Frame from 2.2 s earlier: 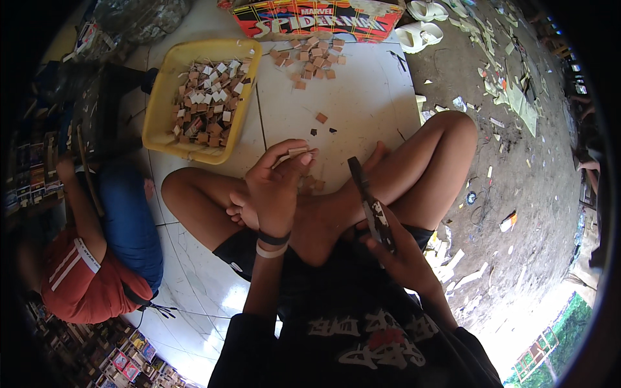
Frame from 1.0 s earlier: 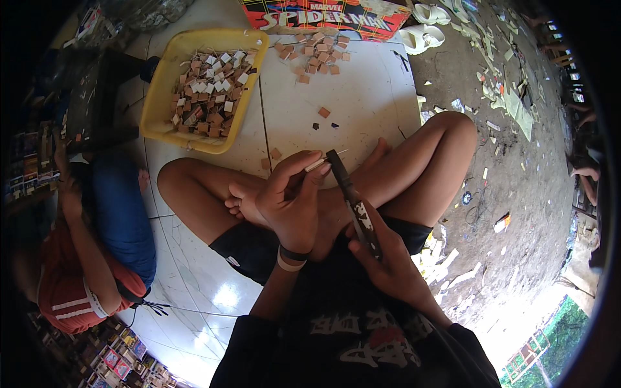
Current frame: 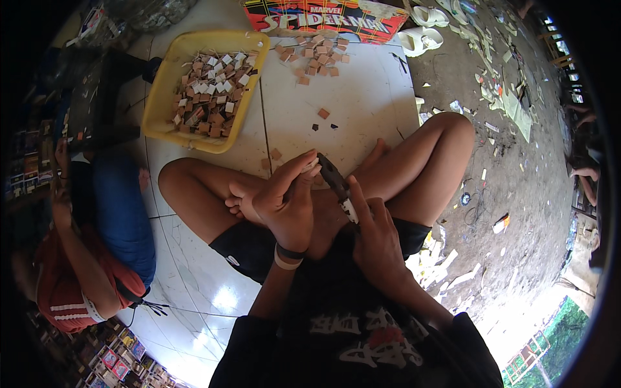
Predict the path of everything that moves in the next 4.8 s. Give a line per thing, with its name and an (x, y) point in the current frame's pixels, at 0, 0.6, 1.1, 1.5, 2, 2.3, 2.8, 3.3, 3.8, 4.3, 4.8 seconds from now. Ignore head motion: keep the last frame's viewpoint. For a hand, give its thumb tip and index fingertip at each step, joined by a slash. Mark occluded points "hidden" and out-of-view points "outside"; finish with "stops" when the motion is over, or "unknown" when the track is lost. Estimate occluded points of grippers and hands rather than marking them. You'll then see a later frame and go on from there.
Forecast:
metal pliers with worn handles: (342, 196) (353, 201) (351, 199) (355, 224) (352, 216) (352, 216) (354, 219) (351, 221) (376, 204) (381, 205) (364, 204)
small square wooden tile with wire: (311, 164) (290, 154) (288, 152) (302, 161) (300, 160) (319, 169) (321, 170) (320, 177) hidden hidden hidden
left hand: (312, 167)/(308, 150) (296, 160)/(292, 142) (297, 159)/(292, 141) (321, 169)/(318, 140) (297, 162)/(302, 150) (320, 175)/(320, 156) (324, 177)/(325, 159) (321, 185)/(323, 167) (322, 172)/(321, 167) (297, 171)/(297, 160) (317, 163)/(314, 151)
right hand: (363, 229)/(354, 179) (355, 235)/(357, 183) (351, 232)/(355, 183) (355, 261)/(339, 218) (350, 251)/(350, 209) (357, 255)/(354, 210) (358, 261)/(349, 214) (348, 261)/(336, 246) (367, 233)/(369, 215) (374, 230)/(373, 209) (359, 242)/(362, 212)

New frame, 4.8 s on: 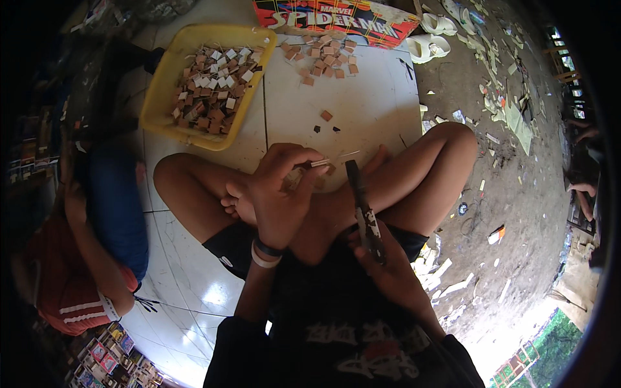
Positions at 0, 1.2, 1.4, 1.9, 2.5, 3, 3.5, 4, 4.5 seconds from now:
metal pliers with worn handles: (364, 211) (356, 204) (365, 199) (365, 210) (364, 214) (357, 230) (362, 226) stops
small square wooden tile with wire: (320, 163) (328, 170) (314, 155) (307, 155) (309, 163) (316, 164) (330, 168) (333, 168) (335, 177)
left hand: (318, 167)/(317, 154) (326, 172)/(328, 160) (319, 162)/(314, 146) (313, 162)/(310, 148) (335, 167)/(327, 139) (316, 163)/(323, 154) (331, 171)/(335, 162) (336, 175)/(339, 163) (336, 183)/(341, 169)
right hand: (356, 250)/(361, 218) (361, 238)/(369, 201) (365, 230)/(376, 190) (361, 247)/(367, 205) (356, 248)/(358, 212) (363, 268)/(342, 241) (365, 267)/(352, 233) (365, 269)/(351, 235) (353, 265)/(346, 239)

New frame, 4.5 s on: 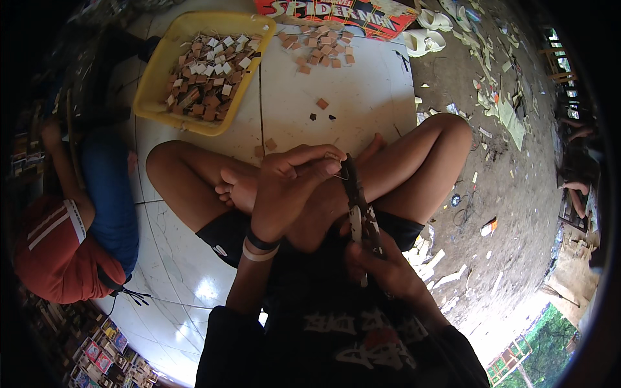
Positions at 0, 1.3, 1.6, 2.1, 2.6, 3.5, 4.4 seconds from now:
metal pliers with worn handles: (359, 213) (372, 192) (367, 194) (363, 197) (359, 198) (357, 199) (353, 195)
small square wooden tile with wire: hidden hidden (319, 148) (328, 155) (327, 156) (324, 160) (319, 151)
left hand: (334, 166)/(339, 152) (329, 152)/(326, 143) (326, 154)/(328, 136) (329, 158)/(331, 137) (328, 158)/(331, 139) (325, 162)/(325, 144) (323, 156)/(320, 140)
right hand: (351, 250)/(343, 225) (363, 224)/(368, 194) (362, 230)/(368, 194) (358, 235)/(362, 198) (355, 235)/(361, 195) (353, 236)/(360, 197) (346, 236)/(352, 193)

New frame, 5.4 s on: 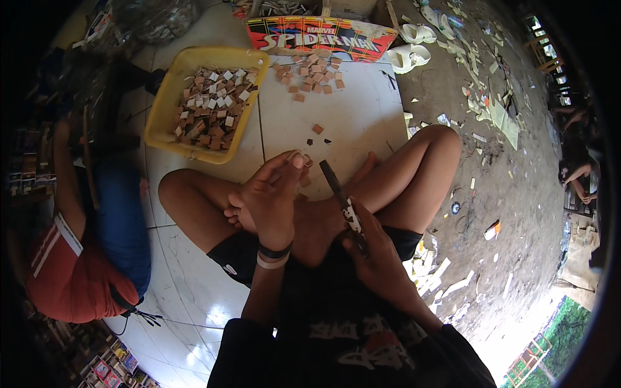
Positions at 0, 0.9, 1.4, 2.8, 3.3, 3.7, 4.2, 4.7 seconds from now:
metal pliers with worn handles: (345, 206) (348, 199) (347, 210) (347, 222) (351, 219) (349, 215) (350, 218) (366, 202)
small square wooden tile with wire: (298, 156) (296, 159) (302, 165) (308, 161) (313, 163) (325, 168) (325, 171) hidden
left hand: (297, 159)/(294, 152) (296, 164)/(292, 156) (299, 165)/(300, 161) (315, 169)/(319, 157) (313, 171)/(312, 159) (323, 176)/(322, 162) (322, 178)/(323, 164) (318, 184)/(318, 176)
right hand: (348, 241)/(355, 198) (348, 234)/(355, 191) (348, 249)/(347, 206) (365, 257)/(328, 222) (351, 244)/(342, 224) (353, 249)/(339, 229) (346, 255)/(337, 232) (360, 229)/(371, 195)

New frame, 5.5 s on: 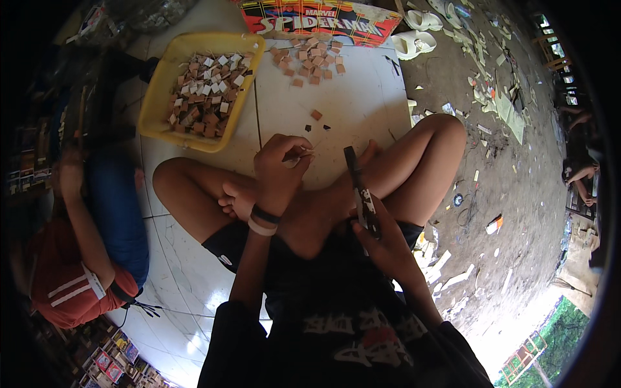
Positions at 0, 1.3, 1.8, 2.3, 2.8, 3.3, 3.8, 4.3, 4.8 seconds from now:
metal pliers with worn handles: (362, 196) (343, 199) (365, 189) (350, 201) (350, 207) (350, 218) (352, 213) (351, 214) (348, 218)
small square wooden tile with wire: (293, 160) (314, 161) (293, 151) (297, 157) (296, 158) (309, 152) (319, 163) (322, 164) (317, 169)
left hand: (308, 158)/(307, 145) (317, 163)/(314, 150) (297, 158)/(296, 150) (301, 161)/(305, 158) (318, 161)/(318, 140) (306, 154)/(309, 140) (317, 171)/(320, 154) (319, 171)/(323, 154) (315, 176)/(319, 159)
right hand: (355, 225)/(361, 192) (358, 235)/(356, 188) (361, 225)/(370, 178) (352, 234)/(354, 189) (346, 245)/(343, 207) (359, 255)/(333, 218) (356, 250)/(348, 216) (353, 253)/(341, 227) (347, 258)/(336, 223)

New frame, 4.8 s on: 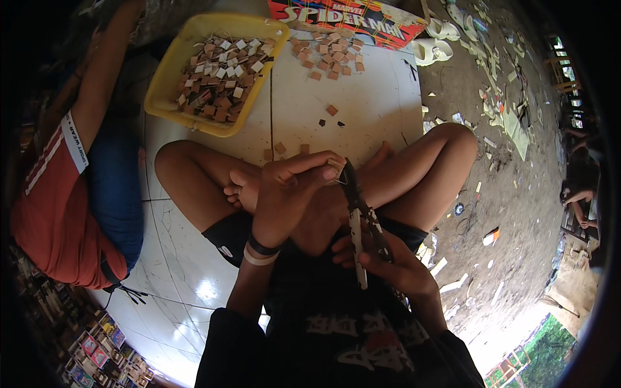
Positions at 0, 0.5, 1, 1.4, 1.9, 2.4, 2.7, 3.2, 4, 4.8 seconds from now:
metal pliers with worn handles: (360, 217) (361, 215) (361, 213) (392, 197) (385, 198) (373, 199) (359, 202) (361, 202) (358, 203) (338, 188)
small square wooden tile with wire: (279, 148) (279, 148) (279, 148) (285, 146) (292, 143) (299, 140) (319, 160) (320, 166) (318, 167) (312, 148)
left hand: (332, 171)/(338, 155) (331, 174)/(339, 157) (335, 180)/(342, 167) (308, 134)/(302, 121) (281, 152)/(282, 146) (299, 147)/(290, 139) (317, 164)/(313, 153) (321, 168)/(319, 158) (319, 170)/(316, 158) (307, 152)/(303, 141)

